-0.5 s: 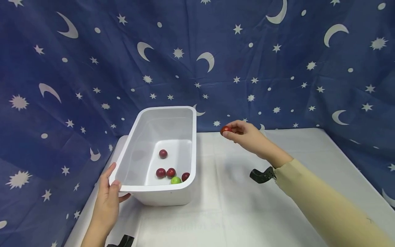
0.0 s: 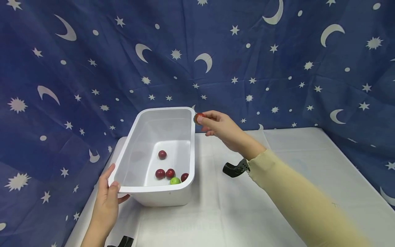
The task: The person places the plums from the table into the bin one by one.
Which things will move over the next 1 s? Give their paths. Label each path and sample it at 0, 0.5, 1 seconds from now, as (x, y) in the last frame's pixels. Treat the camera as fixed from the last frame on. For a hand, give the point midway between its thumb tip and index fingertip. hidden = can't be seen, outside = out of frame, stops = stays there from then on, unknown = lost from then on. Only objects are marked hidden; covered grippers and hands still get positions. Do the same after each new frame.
red plum: (199, 119) (169, 121) (161, 137)
right hand: (197, 119) (167, 121) (159, 138)

